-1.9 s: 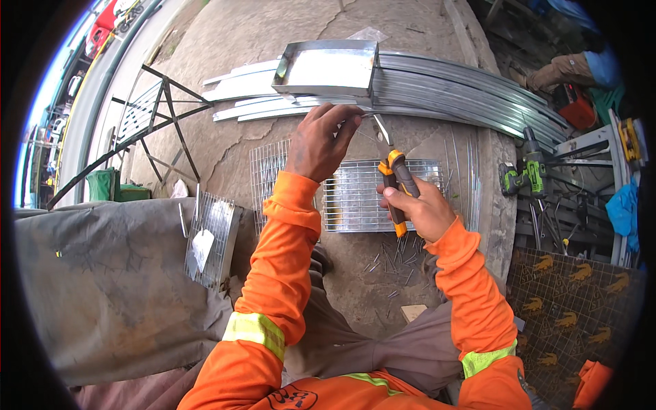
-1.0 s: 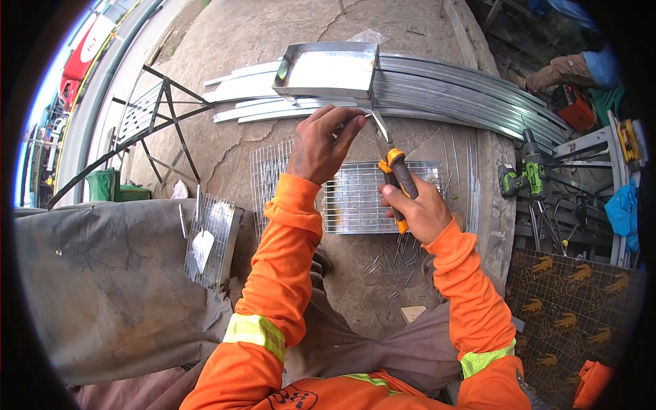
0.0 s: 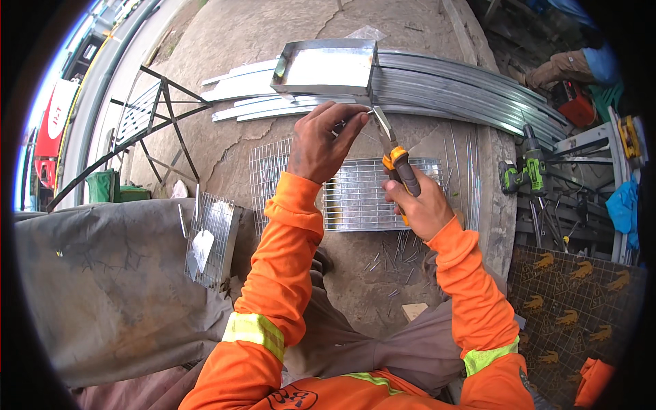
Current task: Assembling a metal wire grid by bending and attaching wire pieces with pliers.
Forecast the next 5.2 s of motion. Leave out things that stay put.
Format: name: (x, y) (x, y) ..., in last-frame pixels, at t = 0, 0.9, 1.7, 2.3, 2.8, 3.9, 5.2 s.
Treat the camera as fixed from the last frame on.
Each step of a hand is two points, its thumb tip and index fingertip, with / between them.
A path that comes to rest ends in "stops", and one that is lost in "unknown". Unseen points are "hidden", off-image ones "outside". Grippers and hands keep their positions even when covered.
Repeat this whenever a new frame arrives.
pliers with yellow and grey handles: (395, 159) (397, 160) (383, 173) (378, 182) (373, 192) (399, 156) (391, 157)
short metal wire piece: (364, 114) (368, 116) hidden hidden hidden (353, 106) (365, 113)
left hand: (366, 121)/(363, 112) (370, 123)/(369, 113) (396, 147)/(373, 127) (394, 143)/(369, 138) (398, 138)/(369, 140) (344, 113)/(346, 105) (362, 123)/(360, 112)
right hand: (390, 182)/(390, 181) (390, 181)/(390, 183) (382, 209)/(382, 188) (372, 228)/(368, 211) (363, 242)/(355, 220) (392, 192)/(389, 183) (383, 185)/(381, 185)

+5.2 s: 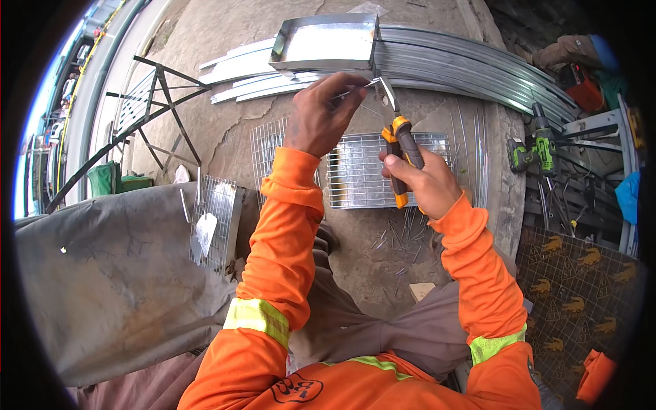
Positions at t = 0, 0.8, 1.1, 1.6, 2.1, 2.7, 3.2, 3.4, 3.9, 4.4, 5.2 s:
pliers with yellow and grey handles: (397, 129) (400, 128) (400, 128) (404, 127) (389, 148) (384, 143) (391, 145) (393, 144) (396, 149) stops
short metal wire piece: (367, 84) (366, 86) (366, 85) (362, 84) (353, 103) hidden hidden hidden hidden hidden hidden
left hand: (364, 94)/(362, 83) (365, 93)/(365, 82) (365, 93)/(364, 81) (379, 90)/(368, 80) (393, 115)/(371, 103) (379, 91)/(354, 98) (387, 98)/(365, 99) (395, 102)/(367, 103) (403, 115)/(378, 107) (406, 118)/(374, 103) (399, 112)/(365, 102)
right hand: (388, 158)/(386, 160) (393, 155)/(395, 152) (392, 156)/(392, 152) (392, 157)/(393, 155) (384, 184)/(385, 169) (386, 164)/(382, 156) (381, 158)/(381, 162) (379, 162)/(387, 156) (390, 168)/(397, 158) stops

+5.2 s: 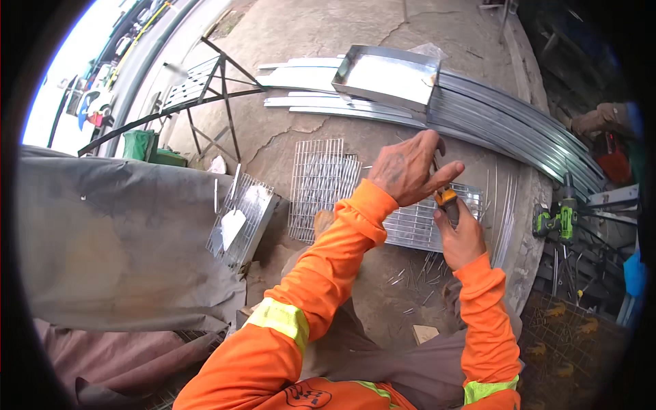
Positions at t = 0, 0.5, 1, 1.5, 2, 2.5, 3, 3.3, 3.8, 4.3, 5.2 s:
pliers with yellow and grey handles: (445, 197) (454, 200) (447, 208) (443, 212) (436, 221) (436, 232) (449, 215) (449, 206) (447, 202) (441, 205) (444, 242)
short metal wire piece: hidden hidden hidden hidden hidden hidden (438, 165) (431, 153) (425, 138) (444, 146) hidden
left hand: (453, 166)/(424, 149) (467, 168)/(439, 155) (461, 179)/(440, 166) (465, 184)/(439, 174) (467, 186)/(437, 179) (475, 194)/(439, 188) (462, 174)/(449, 154) (452, 159)/(446, 149) (441, 137)/(432, 135) (451, 156)/(440, 145) (461, 166)/(455, 158)
right hand: (432, 210)/(438, 198) (442, 203)/(442, 209) (429, 214)/(433, 214) (426, 222)/(428, 224) (422, 238)/(422, 232) (417, 254)/(414, 246) (431, 234)/(428, 226) (433, 225)/(426, 213) (433, 216)/(426, 202) (430, 213)/(423, 206) (437, 204)/(430, 204)

